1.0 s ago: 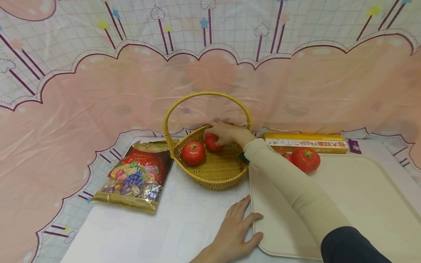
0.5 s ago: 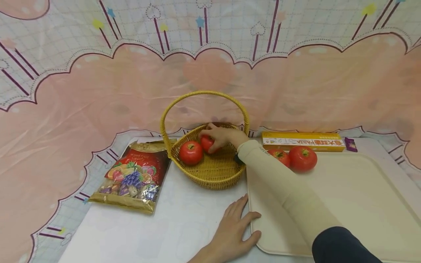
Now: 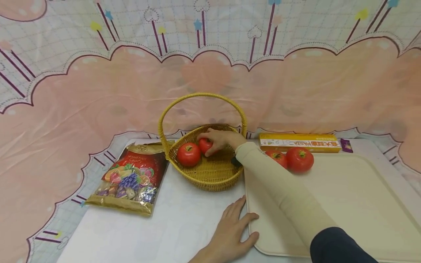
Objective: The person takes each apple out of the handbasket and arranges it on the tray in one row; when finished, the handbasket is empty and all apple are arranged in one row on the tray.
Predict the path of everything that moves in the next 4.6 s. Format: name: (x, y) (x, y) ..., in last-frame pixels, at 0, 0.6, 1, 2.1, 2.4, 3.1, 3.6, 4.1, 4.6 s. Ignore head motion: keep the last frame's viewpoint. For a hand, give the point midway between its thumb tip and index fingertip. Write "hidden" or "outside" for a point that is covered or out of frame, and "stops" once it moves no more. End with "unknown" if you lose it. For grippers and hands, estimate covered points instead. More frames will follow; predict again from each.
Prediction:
red apple: (207, 145) (206, 143) (210, 143) (222, 149) (226, 150) (237, 154) (246, 158) (257, 159) (270, 155)
right hand: (197, 149) (197, 145) (199, 145) (211, 151) (215, 152) (225, 156) (235, 160) (246, 160) (257, 157)

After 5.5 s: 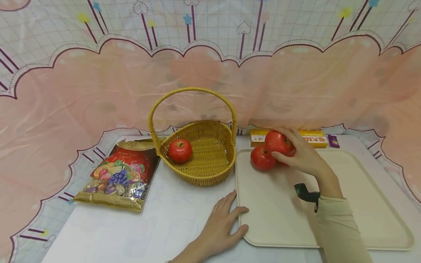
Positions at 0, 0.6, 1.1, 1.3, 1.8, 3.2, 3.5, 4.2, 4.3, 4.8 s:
red apple: (279, 143) (288, 142) (294, 142) (296, 142) (301, 142) (313, 145) (313, 146) (312, 151) stops
right hand: (267, 141) (276, 139) (283, 138) (285, 138) (291, 138) (303, 141) (303, 143) (301, 149) stops

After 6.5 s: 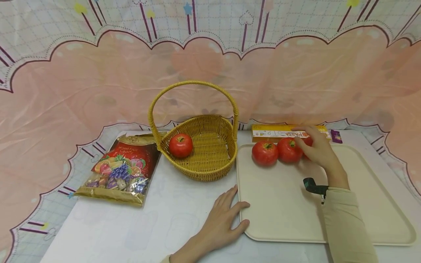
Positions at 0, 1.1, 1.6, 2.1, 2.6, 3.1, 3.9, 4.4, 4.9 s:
left hand: (244, 213) (244, 213) (250, 225) (246, 218) stops
right hand: (288, 134) (262, 141) (256, 143) (246, 144) (232, 143) (224, 143) (209, 139) (200, 136) (191, 137)

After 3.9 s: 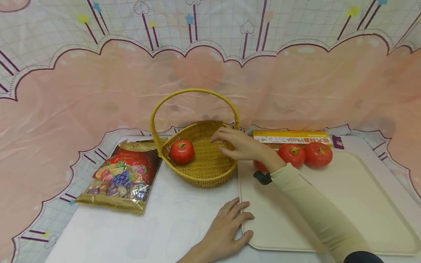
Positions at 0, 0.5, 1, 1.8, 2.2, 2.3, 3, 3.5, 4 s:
right hand: (210, 146) (201, 143) (192, 143) (183, 146) (179, 147) (178, 147) (174, 151) (171, 154) (170, 159)

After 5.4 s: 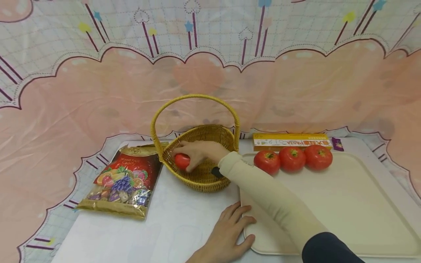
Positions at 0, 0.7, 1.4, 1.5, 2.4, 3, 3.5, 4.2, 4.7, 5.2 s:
red apple: (184, 159) (194, 156) (203, 156) (204, 156) (214, 157) (223, 160) (233, 158) (249, 153) (261, 151) (269, 153)
right hand: (175, 164) (183, 160) (192, 159) (193, 159) (202, 158) (211, 161) (221, 161) (237, 155) (249, 151) (257, 152)

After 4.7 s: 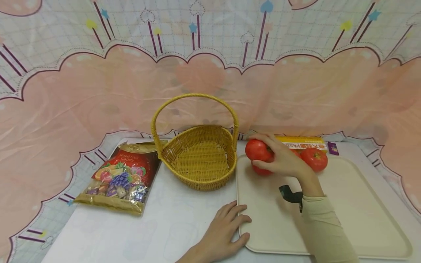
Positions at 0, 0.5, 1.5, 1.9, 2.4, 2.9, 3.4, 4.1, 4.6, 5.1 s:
red apple: (259, 150) (267, 154) (281, 150) (288, 149) (290, 149) (297, 144) (306, 142) (317, 141) (323, 143) (331, 144)
right hand: (247, 151) (255, 152) (272, 147) (279, 147) (279, 146) (287, 140) (295, 138) (308, 134) (317, 134) (325, 136)

